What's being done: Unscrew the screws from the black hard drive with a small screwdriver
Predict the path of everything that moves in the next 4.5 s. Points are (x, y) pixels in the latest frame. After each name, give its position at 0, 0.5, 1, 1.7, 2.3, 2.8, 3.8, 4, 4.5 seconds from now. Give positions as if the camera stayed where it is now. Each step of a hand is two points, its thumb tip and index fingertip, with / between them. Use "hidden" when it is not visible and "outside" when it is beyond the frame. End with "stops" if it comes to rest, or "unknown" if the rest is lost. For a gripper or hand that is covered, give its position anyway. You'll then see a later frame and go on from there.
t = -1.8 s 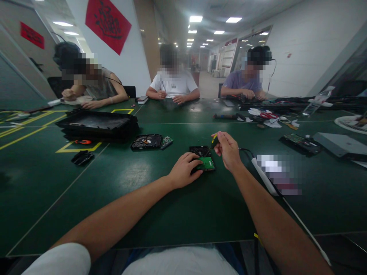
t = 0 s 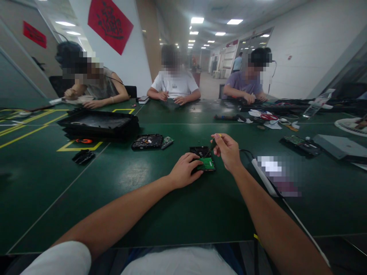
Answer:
right hand: (216, 135)/(213, 137) (214, 136)/(211, 135) (206, 144)/(210, 129) (210, 143)/(212, 129) (210, 142)/(214, 130) (211, 142)/(214, 130) (211, 142)/(217, 130) stops

